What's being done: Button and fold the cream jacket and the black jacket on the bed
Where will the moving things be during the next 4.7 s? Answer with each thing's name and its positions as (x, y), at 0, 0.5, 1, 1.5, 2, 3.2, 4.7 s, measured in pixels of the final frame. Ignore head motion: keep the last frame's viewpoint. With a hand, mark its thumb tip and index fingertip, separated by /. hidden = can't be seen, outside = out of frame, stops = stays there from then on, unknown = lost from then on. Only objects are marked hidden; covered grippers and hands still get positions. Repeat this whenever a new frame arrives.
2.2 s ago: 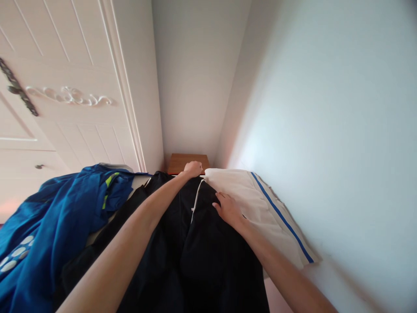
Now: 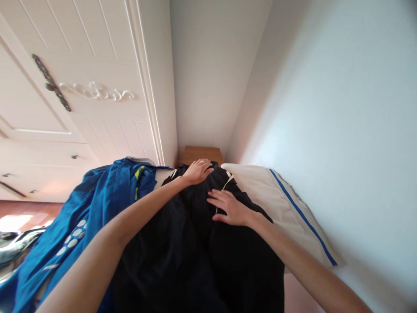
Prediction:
black jacket: (205, 242) (205, 257) (205, 248) (205, 245) (204, 257) (204, 239) (199, 237)
left hand: (213, 170)/(214, 167) (209, 203)/(209, 197) (217, 202)/(214, 208) (216, 202)/(209, 207) (197, 223)/(192, 207) (167, 185)/(164, 186) (172, 182)/(176, 175)
right hand: (213, 214)/(207, 198) (223, 194)/(211, 187) unknown

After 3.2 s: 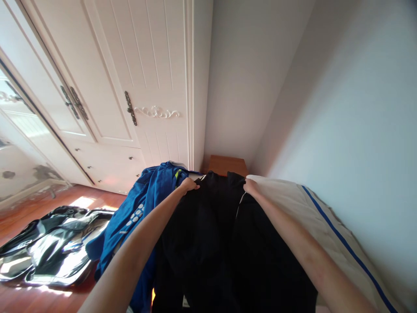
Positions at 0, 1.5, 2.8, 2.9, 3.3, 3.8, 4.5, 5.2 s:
black jacket: (228, 243) (225, 239) (226, 244) (226, 249) (227, 243) (225, 243) (224, 234) (225, 240)
left hand: (199, 187)/(196, 188) (204, 184)/(206, 179) (233, 229)/(231, 212) (243, 239)/(243, 220) (239, 239)/(240, 221) (240, 241)/(242, 223) (240, 241)/(241, 223) (240, 238)/(242, 224)
right hand: (246, 185)/(244, 183) (226, 194)/(229, 181) (239, 218)/(236, 206) (239, 224)/(236, 211) (240, 198)/(241, 187) (233, 189)/(237, 179) (229, 203)/(228, 191) outside/(259, 309)

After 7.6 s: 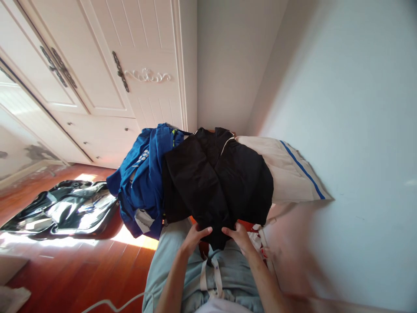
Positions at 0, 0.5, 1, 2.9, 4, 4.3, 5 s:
black jacket: (216, 181) (216, 182) (217, 183) (216, 193) (213, 145) (209, 160) (212, 159)
right hand: (221, 230)/(222, 219) (223, 225)/(224, 219) (224, 224)/(223, 218) (269, 193)/(265, 216) (236, 112)/(233, 116) unknown

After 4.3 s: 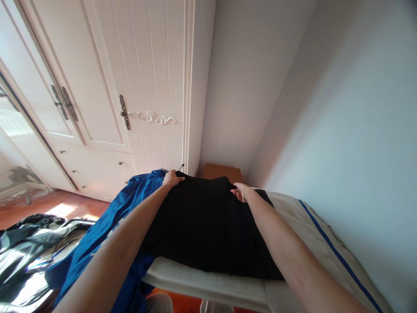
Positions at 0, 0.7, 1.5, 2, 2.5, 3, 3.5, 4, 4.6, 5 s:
black jacket: (212, 226) (216, 228) (215, 226) (217, 226) (216, 228) (219, 226) (220, 225) (220, 234) (218, 234) (217, 233)
left hand: (184, 177)/(179, 174) (210, 202)/(211, 190) (181, 227)/(188, 210) (142, 268)/(151, 229) (127, 251)/(147, 225) (199, 267)/(203, 230) (192, 260)/(200, 231) (192, 249)/(197, 236) (204, 200)/(205, 190) (197, 198)/(193, 186)

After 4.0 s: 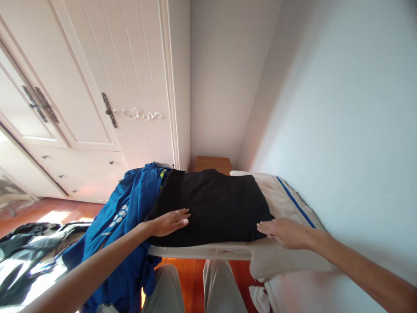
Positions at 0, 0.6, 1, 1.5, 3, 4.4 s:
left hand: (187, 220)/(192, 212) (196, 184)/(196, 177) (189, 184)/(185, 174) (184, 181)/(181, 174) (190, 202)/(186, 189) (183, 181)/(180, 174)
right hand: (270, 234)/(254, 229) (208, 192)/(206, 181) (245, 191)/(244, 183) (208, 222)/(202, 205) (228, 192)/(231, 182) (239, 186)/(239, 180)

